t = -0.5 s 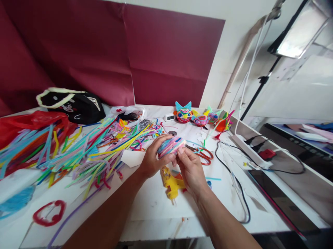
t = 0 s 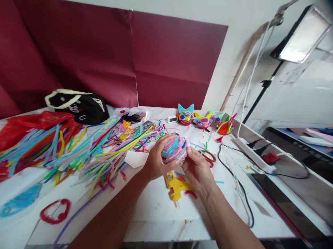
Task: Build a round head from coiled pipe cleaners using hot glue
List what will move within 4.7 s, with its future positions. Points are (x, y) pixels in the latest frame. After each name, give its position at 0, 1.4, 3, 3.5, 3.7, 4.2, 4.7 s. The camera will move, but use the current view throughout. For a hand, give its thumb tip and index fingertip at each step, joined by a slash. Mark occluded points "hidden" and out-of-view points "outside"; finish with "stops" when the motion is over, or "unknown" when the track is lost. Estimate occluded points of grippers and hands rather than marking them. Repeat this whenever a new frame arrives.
striped pipe cleaner dome: (174, 149) (170, 136) (230, 164) (223, 164) (220, 164) (213, 164) (191, 144)
red-handled scissors: (206, 156) (190, 150) (200, 156) stops
left hand: (178, 161)/(175, 137) (170, 147)/(170, 146) (149, 137)/(154, 136) (154, 141)/(154, 144) (159, 144)/(158, 146) (156, 142)/(157, 141) (149, 135)/(150, 133)
right hand: (187, 148)/(184, 147) (190, 146)/(190, 155) (255, 166)/(239, 151) unknown

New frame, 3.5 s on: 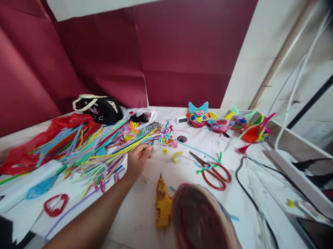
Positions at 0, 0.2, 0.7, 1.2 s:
striped pipe cleaner dome: (229, 203) (223, 202) (211, 199) (190, 158)
left hand: (150, 147)/(152, 149) (155, 151)/(155, 153) (150, 149)/(154, 147) (142, 141)/(145, 138)

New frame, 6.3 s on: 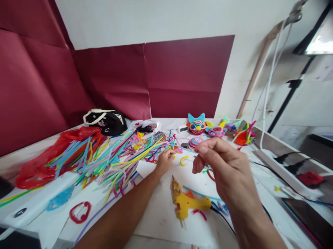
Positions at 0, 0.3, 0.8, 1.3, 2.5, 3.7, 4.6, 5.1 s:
bunch of multicolored pipe cleaners: (133, 163) (133, 163) (127, 158) hidden (139, 164) (135, 163) stops
right hand: (198, 147)/(195, 156) (196, 162)/(196, 172) (191, 167)/(195, 177) (188, 170)/(187, 178) (186, 171)/(183, 176) (187, 155)/(187, 157) (191, 155)/(191, 159) (180, 159)/(183, 156)

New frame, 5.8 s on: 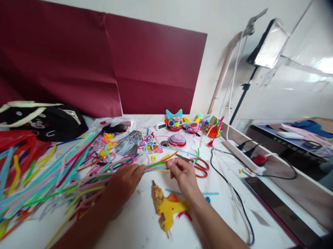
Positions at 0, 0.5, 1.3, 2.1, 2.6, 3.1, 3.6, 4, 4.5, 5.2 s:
yellow hot glue gun: (166, 207) (166, 207) (166, 207) (166, 207) (166, 207) (166, 207) (166, 207) (166, 203) (171, 175) (177, 179)
light pink pipe cleaner: (156, 168) (162, 162) (167, 159) (206, 142) (179, 144) (160, 166) (155, 157) (153, 143) (173, 151) (177, 161)
bunch of multicolored pipe cleaners: (108, 181) (111, 177) (108, 173) (98, 176) (98, 177) (99, 174) stops
left hand: (139, 174)/(145, 168) (129, 174)/(143, 165) (127, 173)/(140, 163) (126, 166)/(130, 159) (127, 166)/(130, 158) (144, 172)/(150, 159) (146, 162)/(151, 154) (146, 150)/(150, 140) (157, 153)/(163, 149) (173, 162)/(176, 161)
right hand: (167, 161)/(168, 170) (179, 154)/(179, 162) (194, 149)/(193, 156) (214, 149)/(214, 152) (185, 153)/(188, 154) (167, 171)/(169, 171) (176, 186)/(176, 180) (186, 200)/(181, 201) (184, 161)/(180, 162) (181, 166)/(179, 167)

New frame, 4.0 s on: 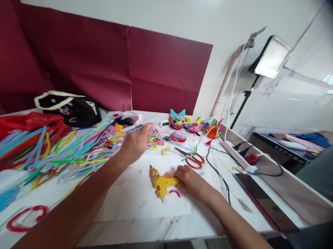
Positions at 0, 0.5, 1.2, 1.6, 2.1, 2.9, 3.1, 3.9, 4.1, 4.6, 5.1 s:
yellow hot glue gun: (163, 183) (169, 160) (173, 160) stops
light pink pipe cleaner: (157, 129) (173, 140) (175, 147) (174, 147) (174, 149) (160, 160) (159, 161) (159, 165) (159, 166) (159, 167) (158, 168)
left hand: (151, 134)/(154, 127) (159, 140)/(164, 137) (171, 147)/(174, 148) (174, 146)/(173, 149) (175, 148)/(173, 152) (172, 149)/(172, 152) (172, 150)/(172, 153) (173, 149)/(180, 150) (174, 149)/(180, 150) (175, 150)/(178, 154) (175, 151)/(178, 155)
right hand: (180, 182)/(175, 182) (181, 150)/(178, 151) (177, 150)/(176, 152) (177, 148)/(177, 151) (176, 150)/(175, 153) (178, 150)/(176, 152) (178, 150)/(176, 152) (179, 151)/(175, 153) (179, 151)/(175, 153) (179, 152)/(174, 154) (178, 154)/(174, 157)

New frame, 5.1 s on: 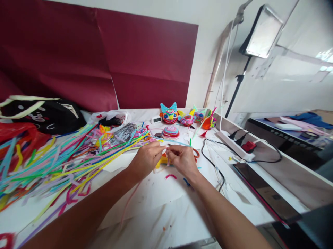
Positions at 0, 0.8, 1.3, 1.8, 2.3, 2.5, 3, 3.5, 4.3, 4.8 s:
light pink pipe cleaner: (146, 172) (146, 170) (143, 172) (145, 169) (148, 169) (146, 166) (155, 166) (161, 163) (163, 159) (157, 164)
left hand: (163, 150)/(168, 153) (163, 149)/(167, 151) (160, 148)/(163, 148) (160, 152)/(159, 149) (163, 153)/(161, 155) (156, 158)/(153, 165) (160, 155)/(159, 156) (162, 151)/(159, 153) (162, 155)/(159, 155) (161, 155)/(160, 158)
right hand: (168, 152)/(164, 155) (168, 151)/(163, 155) (166, 154)/(162, 150) (167, 158)/(165, 149) (166, 155)/(168, 148) (167, 152)/(170, 146) (166, 152)/(168, 150) (167, 151)/(169, 151) (167, 151)/(169, 152) (167, 153)/(166, 150)

